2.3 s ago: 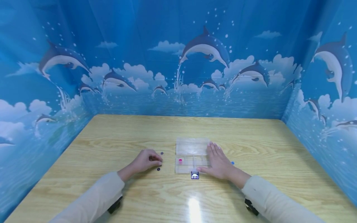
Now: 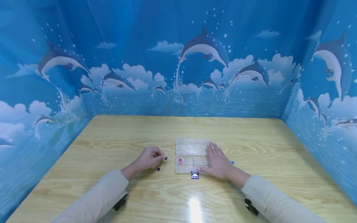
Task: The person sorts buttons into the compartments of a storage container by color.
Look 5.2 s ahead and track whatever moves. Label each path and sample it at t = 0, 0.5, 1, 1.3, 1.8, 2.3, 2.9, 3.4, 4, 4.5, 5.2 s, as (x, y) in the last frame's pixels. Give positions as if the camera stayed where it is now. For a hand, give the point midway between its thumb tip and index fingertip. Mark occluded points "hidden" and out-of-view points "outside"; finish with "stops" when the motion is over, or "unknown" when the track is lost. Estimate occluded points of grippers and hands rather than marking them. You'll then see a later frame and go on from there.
dark navy button: (166, 159) (170, 156) (176, 154) (178, 154) (184, 155) (188, 157) (188, 159) stops
left hand: (163, 158) (168, 155) (173, 154) (176, 153) (182, 154) (186, 156) (189, 158) (185, 156) (178, 155) (172, 156) (166, 160)

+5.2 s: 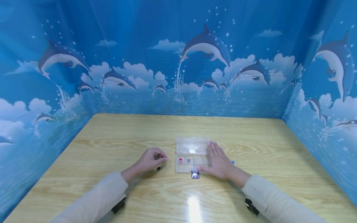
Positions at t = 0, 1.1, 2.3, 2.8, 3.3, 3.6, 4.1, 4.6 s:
dark navy button: (158, 168) (158, 168) (159, 167) (160, 165) (162, 162) (165, 159) (169, 157) (176, 156)
left hand: (166, 160) (160, 167) (158, 167) (159, 165) (161, 161) (163, 159) (168, 156) (175, 155)

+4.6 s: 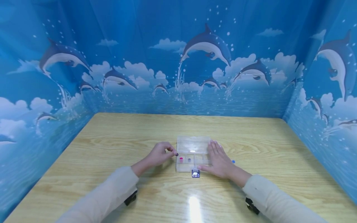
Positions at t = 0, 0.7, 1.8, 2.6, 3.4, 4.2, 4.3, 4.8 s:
dark navy button: (177, 155) (184, 154) (191, 157) stops
left hand: (175, 154) (183, 154) (191, 157) (188, 154) (176, 152) (169, 153) (169, 153) (164, 154)

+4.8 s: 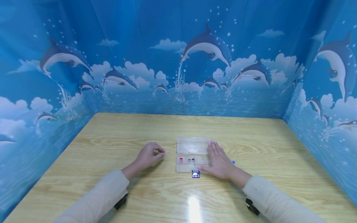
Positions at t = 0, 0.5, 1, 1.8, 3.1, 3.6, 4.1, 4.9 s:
gray button: (159, 155) (159, 155) hidden hidden (160, 154) (161, 153) (165, 151) (171, 149)

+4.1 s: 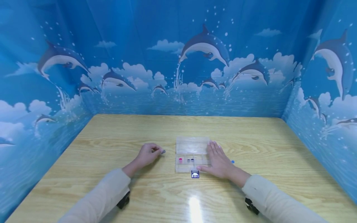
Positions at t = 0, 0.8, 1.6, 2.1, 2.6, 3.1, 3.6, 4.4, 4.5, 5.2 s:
gray button: (164, 151) (170, 150) (175, 149) (179, 147) (185, 147) (192, 149) (195, 151) (199, 156) (199, 157) (198, 160)
left hand: (162, 151) (167, 150) (172, 149) (177, 148) (182, 147) (190, 149) (193, 150) (198, 156) stops

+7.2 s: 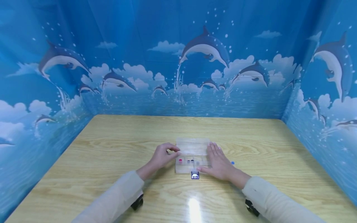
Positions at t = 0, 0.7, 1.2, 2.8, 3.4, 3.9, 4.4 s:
gray button: (162, 153) (162, 153) (162, 153) (162, 153) (164, 152) (167, 150) (169, 149)
left hand: (179, 152) (170, 149) (163, 147) (161, 153) (163, 152) (166, 150) (167, 149)

